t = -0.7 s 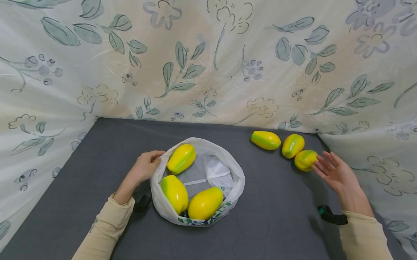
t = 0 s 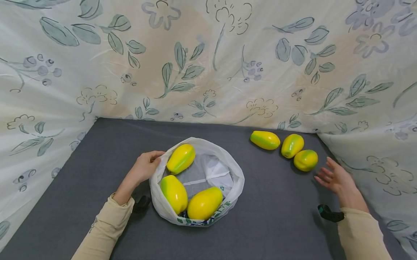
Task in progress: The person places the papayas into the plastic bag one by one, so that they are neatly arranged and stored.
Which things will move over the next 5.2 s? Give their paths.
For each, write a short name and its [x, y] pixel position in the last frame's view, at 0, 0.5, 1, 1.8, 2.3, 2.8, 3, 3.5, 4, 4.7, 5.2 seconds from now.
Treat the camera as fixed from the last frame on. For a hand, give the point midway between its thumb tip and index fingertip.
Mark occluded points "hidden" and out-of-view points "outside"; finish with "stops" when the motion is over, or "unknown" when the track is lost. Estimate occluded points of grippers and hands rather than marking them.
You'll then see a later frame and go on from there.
yellow-green papaya: [306, 160] [306, 160] [305, 160] [309, 153] [285, 141] [249, 144] [238, 146] [216, 158] [208, 165] stops
right hand: [333, 160] [328, 158] [322, 156] [320, 148] [295, 135] [259, 136] [247, 138] [225, 149] [214, 157] [211, 157] [214, 160]

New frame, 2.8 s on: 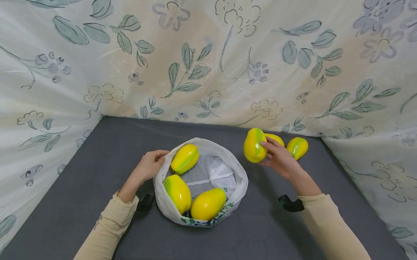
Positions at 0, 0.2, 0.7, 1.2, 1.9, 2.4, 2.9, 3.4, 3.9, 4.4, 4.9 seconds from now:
yellow-green papaya: [255, 145] [245, 147] [223, 158] [214, 165] [211, 162] [213, 162] [214, 161] stops
right hand: [264, 138] [252, 140] [230, 150] [218, 157] [215, 157] [218, 160] [221, 160] [221, 157] [222, 157] [227, 154] [242, 146]

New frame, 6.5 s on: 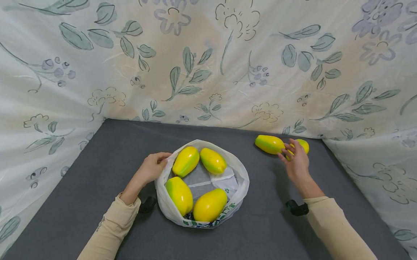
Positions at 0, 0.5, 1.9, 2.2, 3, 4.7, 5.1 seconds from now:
right hand: [295, 138] [303, 138] [320, 146] [321, 147] [321, 149] unknown

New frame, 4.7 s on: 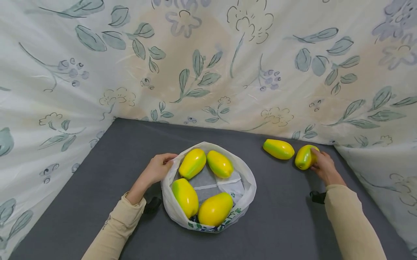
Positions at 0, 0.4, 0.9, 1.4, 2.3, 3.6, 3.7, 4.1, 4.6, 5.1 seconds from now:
yellow-green papaya: hidden [306, 158] [308, 158] [310, 158] [302, 155] [281, 157] [279, 157] [275, 159] [269, 162] [260, 162]

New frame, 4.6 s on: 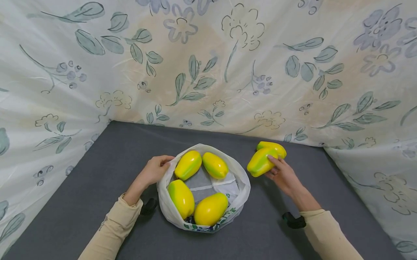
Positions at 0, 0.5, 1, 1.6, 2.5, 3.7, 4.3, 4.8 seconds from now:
yellow-green papaya: [262, 162] [254, 163] [250, 161] [241, 164] [231, 169] [220, 179] [217, 183] [211, 185]
right hand: [272, 155] [263, 155] [260, 153] [251, 158] [241, 161] [229, 170] [227, 177] [222, 180]

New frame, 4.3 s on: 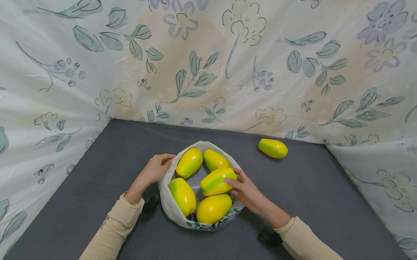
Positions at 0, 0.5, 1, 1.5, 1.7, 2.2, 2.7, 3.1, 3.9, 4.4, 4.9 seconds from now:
yellow-green papaya: [218, 181] [212, 183] [211, 184] [208, 185] [208, 186] [207, 184] stops
right hand: [229, 175] [224, 178] [222, 178] [219, 179] [220, 179] [219, 178] [218, 178] [220, 177] [241, 166] [254, 156] [266, 152]

